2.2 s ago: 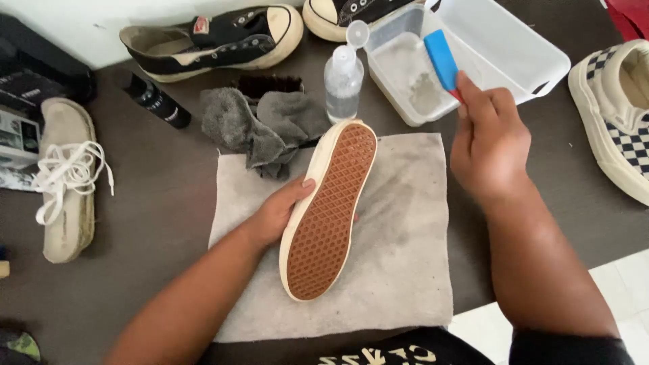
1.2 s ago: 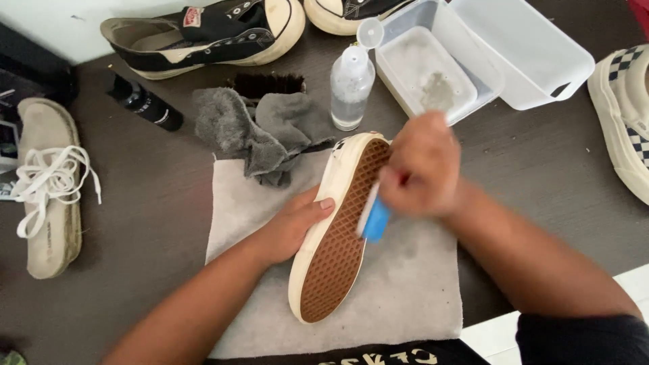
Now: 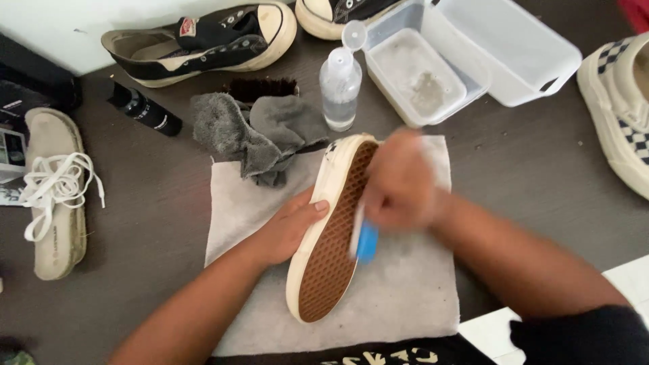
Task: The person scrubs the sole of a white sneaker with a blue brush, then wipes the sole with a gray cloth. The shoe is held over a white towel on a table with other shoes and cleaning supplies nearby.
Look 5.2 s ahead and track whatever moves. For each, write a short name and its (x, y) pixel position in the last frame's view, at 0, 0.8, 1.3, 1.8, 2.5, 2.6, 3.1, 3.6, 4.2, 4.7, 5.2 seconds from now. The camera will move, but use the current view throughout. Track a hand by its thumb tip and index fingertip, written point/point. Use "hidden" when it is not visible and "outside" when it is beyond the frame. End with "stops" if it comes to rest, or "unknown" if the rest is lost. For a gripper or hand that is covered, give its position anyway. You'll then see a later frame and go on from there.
blue scrub brush with red handle: (366, 236) (365, 222) (364, 228) (361, 240) (357, 255) (368, 225) (363, 241) (360, 248) (366, 216) (364, 225) (361, 235)
right hand: (370, 187)/(383, 200) (368, 172)/(378, 181) (368, 176)/(378, 186) (366, 191)/(375, 202) (355, 211)/(366, 217) (378, 177)/(385, 185) (366, 198)/(376, 203) (360, 204)/(370, 212) (371, 172)/(382, 177) (376, 173)/(384, 183) (371, 183)/(377, 193)

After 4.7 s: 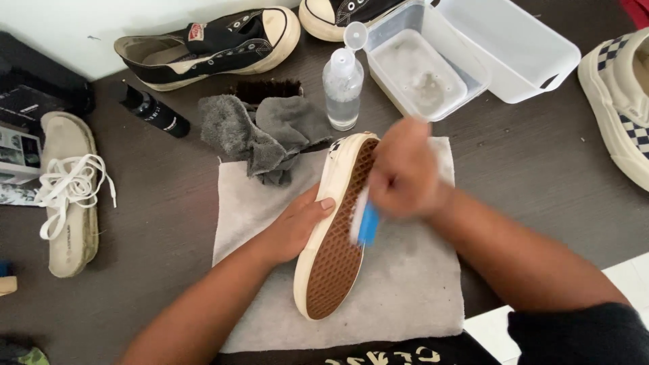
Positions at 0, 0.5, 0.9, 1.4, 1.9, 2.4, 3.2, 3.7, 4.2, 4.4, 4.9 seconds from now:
blue scrub brush with red handle: (367, 219) (365, 229) (362, 236) (371, 222) (376, 209) (372, 216) (374, 205) (367, 216) (357, 238) (349, 263) (350, 260)
right hand: (379, 168)/(387, 178) (374, 179)/(380, 188) (371, 185)/(379, 192) (383, 172)/(390, 177) (379, 162)/(394, 167) (380, 168)/(386, 175) (381, 157)/(392, 165) (377, 166)/(383, 175) (362, 190)/(372, 198) (341, 218)/(354, 219) (346, 216)/(359, 219)

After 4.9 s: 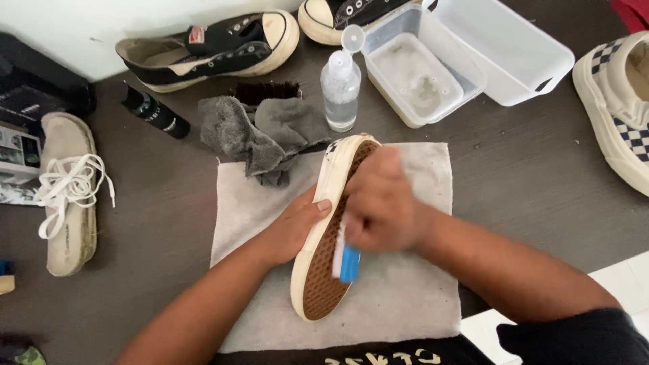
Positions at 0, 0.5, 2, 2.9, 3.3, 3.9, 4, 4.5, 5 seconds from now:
blue scrub brush with red handle: (348, 259) (351, 245) (362, 210) (350, 241) (360, 209) (350, 240) (349, 261) (347, 257) (348, 253)
right hand: (344, 215)/(356, 218) (360, 194)/(367, 204) (373, 161)/(377, 168) (347, 195)/(363, 205) (370, 162)/(384, 174) (366, 182)/(374, 192) (350, 214)/(362, 222) (341, 211)/(356, 217) (353, 199)/(358, 209)

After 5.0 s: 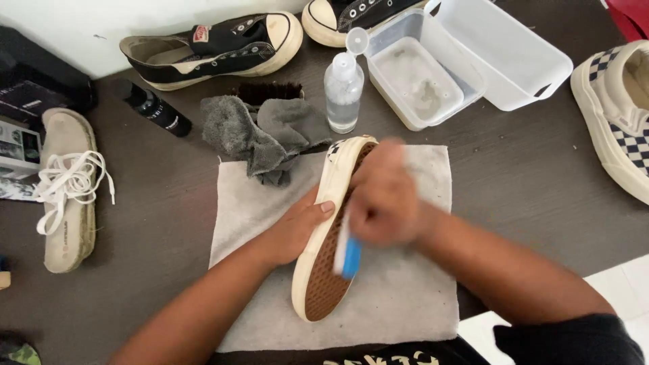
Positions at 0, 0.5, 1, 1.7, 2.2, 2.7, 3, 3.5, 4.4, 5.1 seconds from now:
blue scrub brush with red handle: (349, 253) (352, 240) (359, 217) (359, 226) (353, 248) (347, 260) (350, 248) (346, 256) (360, 213) (346, 253)
right hand: (355, 200)/(360, 209) (363, 189)/(370, 195) (375, 164)/(383, 176) (373, 175)/(381, 185) (360, 189)/(371, 197) (349, 215)/(359, 219) (360, 195)/(369, 204) (349, 208)/(363, 214) (370, 164)/(384, 176) (347, 207)/(361, 212)

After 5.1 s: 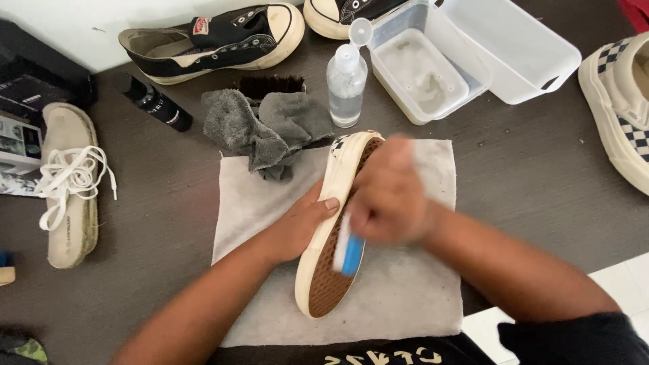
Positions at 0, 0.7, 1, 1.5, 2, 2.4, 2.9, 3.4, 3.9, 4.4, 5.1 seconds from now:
blue scrub brush with red handle: (350, 250) (343, 262) (343, 261) (347, 257) (346, 250) (352, 237) (346, 251) (344, 255) (337, 265) (335, 269) (355, 218)
right hand: (352, 204)/(365, 209) (355, 202)/(369, 209) (342, 212)/(360, 220) (352, 202)/(363, 213) (358, 191)/(374, 206) (366, 180)/(380, 193) (361, 184)/(374, 196) (347, 208)/(360, 215) (337, 203)/(356, 227) (332, 216)/(352, 229) (367, 165)/(377, 180)

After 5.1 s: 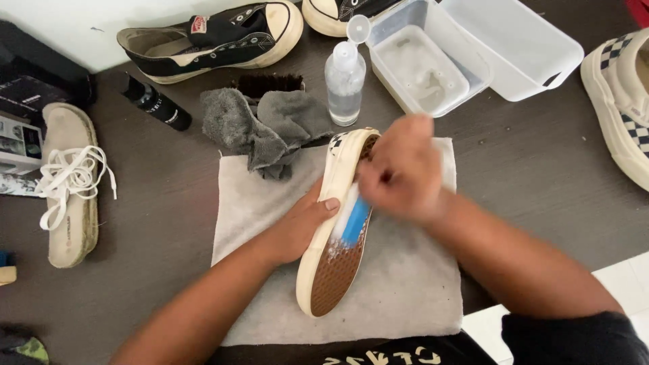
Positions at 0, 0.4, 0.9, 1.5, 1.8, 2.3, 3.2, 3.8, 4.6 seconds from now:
blue scrub brush with red handle: (353, 217) (342, 254) (337, 264) (359, 216) (363, 205) (362, 212) (359, 225) (355, 252) (361, 252)
right hand: (365, 163)/(376, 178) (346, 202)/(362, 214) (333, 214)/(349, 222) (367, 164)/(379, 176) (369, 150)/(384, 163) (368, 159)/(381, 171) (367, 172)/(382, 182) (348, 199)/(367, 211) (356, 208)/(370, 209)

